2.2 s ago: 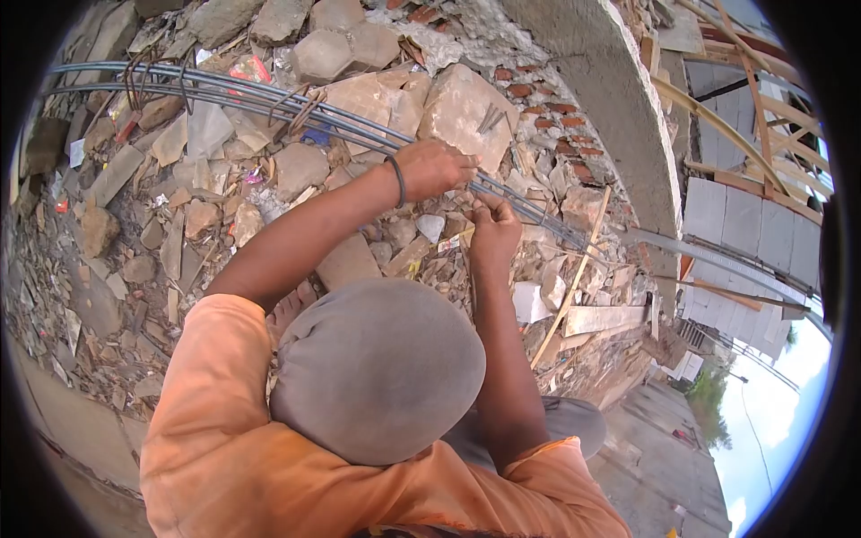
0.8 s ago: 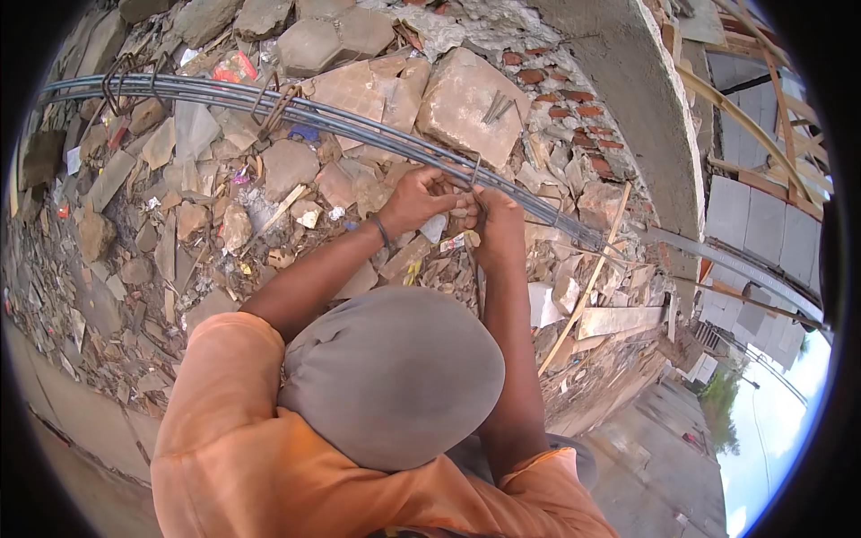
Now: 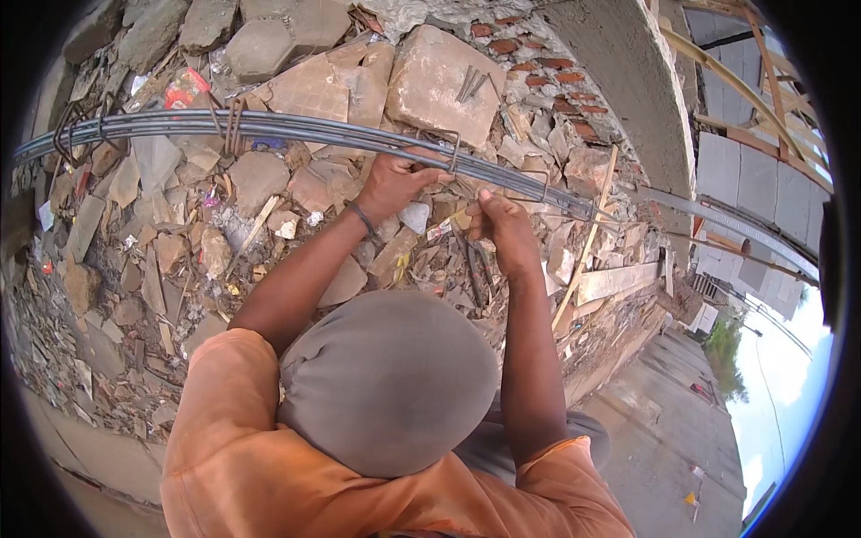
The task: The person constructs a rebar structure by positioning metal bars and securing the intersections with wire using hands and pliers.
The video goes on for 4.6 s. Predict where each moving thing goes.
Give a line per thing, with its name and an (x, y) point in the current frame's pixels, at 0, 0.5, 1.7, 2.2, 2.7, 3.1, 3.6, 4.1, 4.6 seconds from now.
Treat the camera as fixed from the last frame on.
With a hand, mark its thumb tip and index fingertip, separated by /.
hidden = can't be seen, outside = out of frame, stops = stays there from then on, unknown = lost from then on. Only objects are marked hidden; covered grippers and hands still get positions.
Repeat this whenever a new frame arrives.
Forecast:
long-handled metal pliers: (475, 265) (473, 255) (461, 249) (470, 243) (479, 225) (434, 232) (473, 230) (437, 234) (494, 210)
right hand: (480, 193)/(470, 211) (475, 277)/(491, 249) (472, 248)/(442, 249) (460, 257)/(457, 249) (487, 248)/(503, 219) (451, 242)/(414, 246) (472, 253)/(490, 230) (447, 237)/(425, 249) (506, 232)/(520, 196)

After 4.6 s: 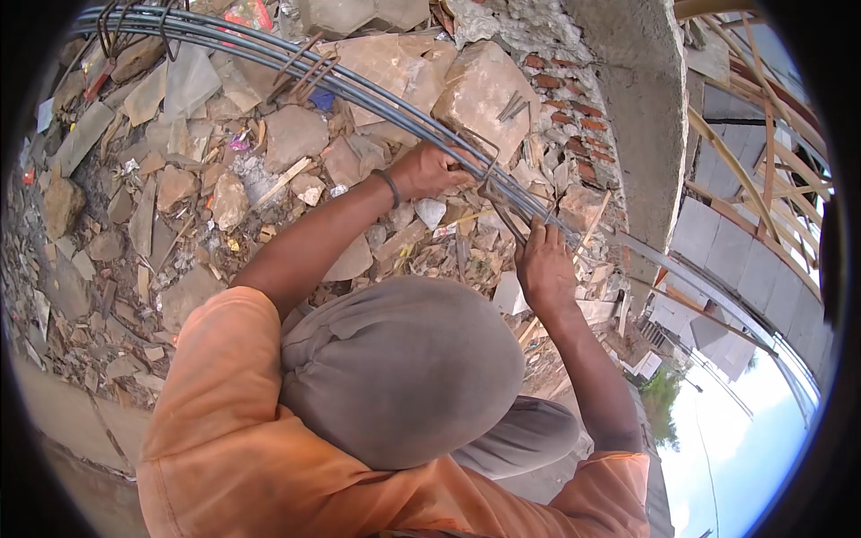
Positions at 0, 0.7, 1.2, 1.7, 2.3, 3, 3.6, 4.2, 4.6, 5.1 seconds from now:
long-handled metal pliers: (518, 226) (491, 230) (509, 236) (520, 225) (517, 222) (480, 231) (522, 229) (520, 227) (518, 229) (497, 248)
right hand: (520, 247)/(539, 219) (495, 241)/(465, 253) (507, 264)/(530, 225) (534, 256)/(545, 213) (523, 232)/(529, 225) (473, 238)/(457, 250) (522, 249)/(547, 209) (518, 241)/(532, 220) (515, 237)/(522, 223) (498, 251)/(482, 247)

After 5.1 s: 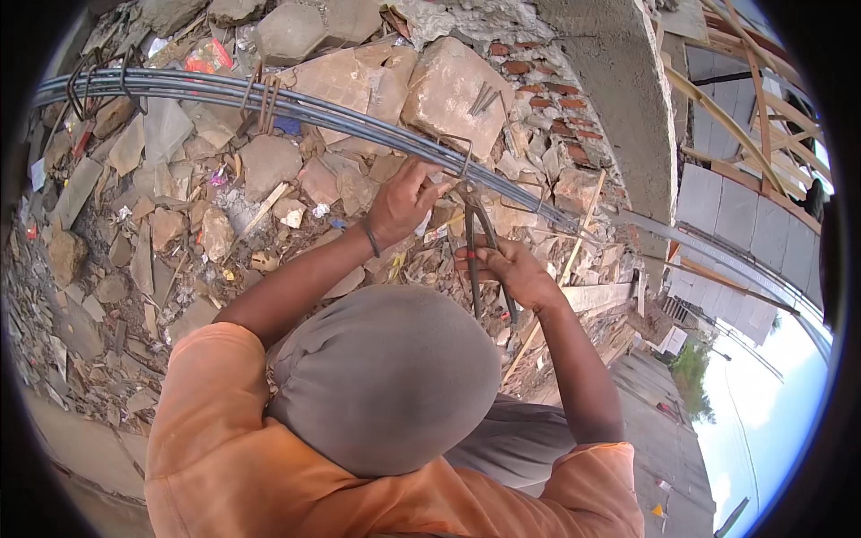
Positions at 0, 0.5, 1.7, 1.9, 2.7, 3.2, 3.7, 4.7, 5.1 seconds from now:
bundle of long steel rebar rods: (344, 118) (344, 118) (344, 118) (344, 118) (344, 118) (344, 118) (344, 118) (344, 120) (391, 135)
long-handled metal pliers: (483, 245) (491, 241) (504, 235) (490, 261) (490, 249) (483, 263) (481, 265) (457, 257) (445, 266)
left hand: (442, 186)/(440, 166) (488, 190)/(498, 198) (500, 209)/(510, 217) (498, 200)/(509, 221) (498, 201)/(505, 214) (497, 204)/(504, 222) (490, 210)/(501, 231) (469, 184)/(479, 165) (456, 163)/(482, 146)
right hand: (483, 248)/(468, 246) (497, 278)/(521, 238) (514, 258)/(517, 249) (481, 282)/(473, 290) (500, 283)/(524, 252) (484, 283)/(485, 280) (473, 288)/(463, 299) (463, 286)/(467, 284) (560, 252)/(567, 229)

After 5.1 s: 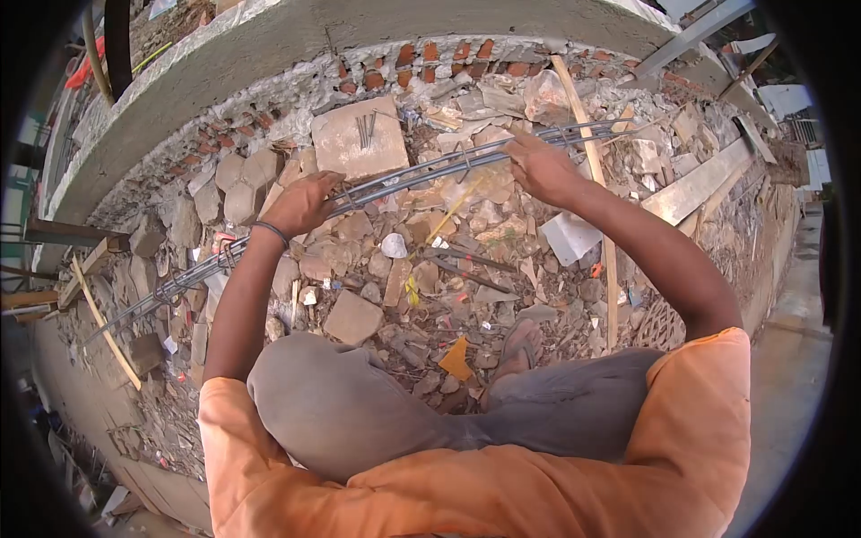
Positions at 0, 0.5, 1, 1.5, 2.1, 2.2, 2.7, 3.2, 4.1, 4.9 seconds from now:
bundle of long steel rebar rods: (323, 211) (326, 204) (344, 195) (350, 197) (306, 210) (298, 219) (300, 216) (256, 239) (264, 233) (257, 236)
left hand: (327, 205)/(341, 176) (325, 195)/(346, 178) (334, 196)/(341, 172) (400, 124)/(399, 110) (323, 195)/(321, 174) (292, 244)/(287, 229) (221, 281)/(229, 291) (165, 305)/(167, 306) (165, 292)/(168, 294) (169, 283)/(177, 288)
right hand: (514, 177)/(501, 151) (469, 149)/(462, 142) (477, 150)/(464, 144) (475, 151)/(466, 146) (477, 151)/(468, 136) (476, 150)/(468, 132) (467, 143)/(447, 118) (250, 236)/(237, 220) (212, 272)/(199, 264) (202, 261)/(205, 252)

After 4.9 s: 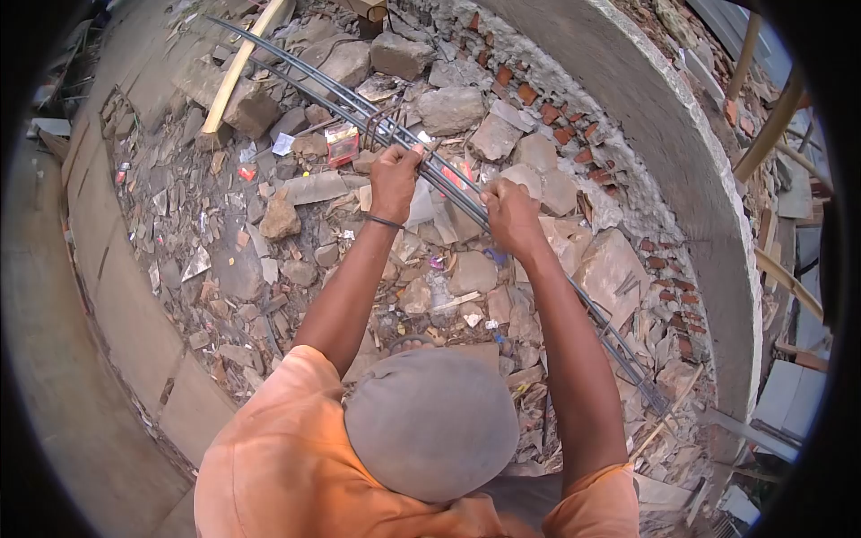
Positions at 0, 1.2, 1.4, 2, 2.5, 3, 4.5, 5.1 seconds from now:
bundle of long steel rebar rods: (500, 226) (517, 250) (512, 244) (483, 216) (465, 195) (436, 187) (452, 201) (480, 220)
rectangular steel stirrup: hidden hidden hidden (330, 100) (321, 118) (280, 89) (284, 77) (284, 77)
left hand: (419, 148)/(417, 163) (451, 209)/(473, 182) (372, 159)/(403, 118) (331, 117)/(359, 86) (321, 126)/(310, 113) (276, 91)/(274, 98) (341, 126)/(364, 108) (358, 142)/(359, 113)
right hand: (483, 199)/(488, 193) (493, 262)/(529, 215) (489, 251)/(521, 207) (489, 246)/(515, 207) (442, 185)/(456, 185) (440, 190)/(448, 202) (445, 180)/(447, 200) (444, 181)/(447, 201)

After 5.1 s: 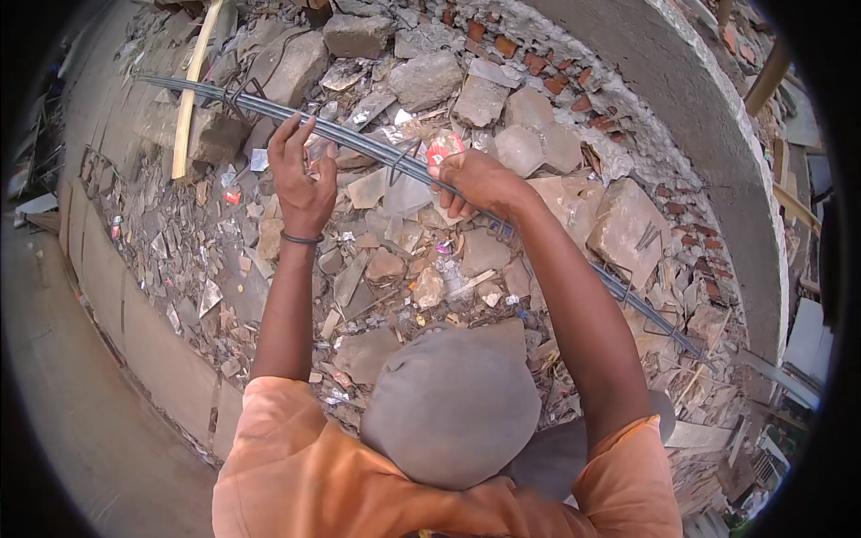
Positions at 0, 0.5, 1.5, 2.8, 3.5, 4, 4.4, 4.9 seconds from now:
bundle of long steel rebar rods: (478, 204) (485, 208) (581, 267) (662, 336) (653, 326) (657, 326) (660, 331) (661, 337)
left hand: (324, 152)/(317, 122) (376, 148)/(383, 154) (362, 129)/(371, 128) (646, 328)/(661, 317) (638, 311)/(641, 300) (640, 308)/(641, 304) (644, 310)/(646, 306) (637, 303)/(632, 297)
right hand: (429, 170)/(439, 190) (433, 170)/(443, 189) (645, 375)/(646, 366) (698, 363)/(696, 360) (696, 356)/(691, 357) (695, 360)/(691, 359) stops

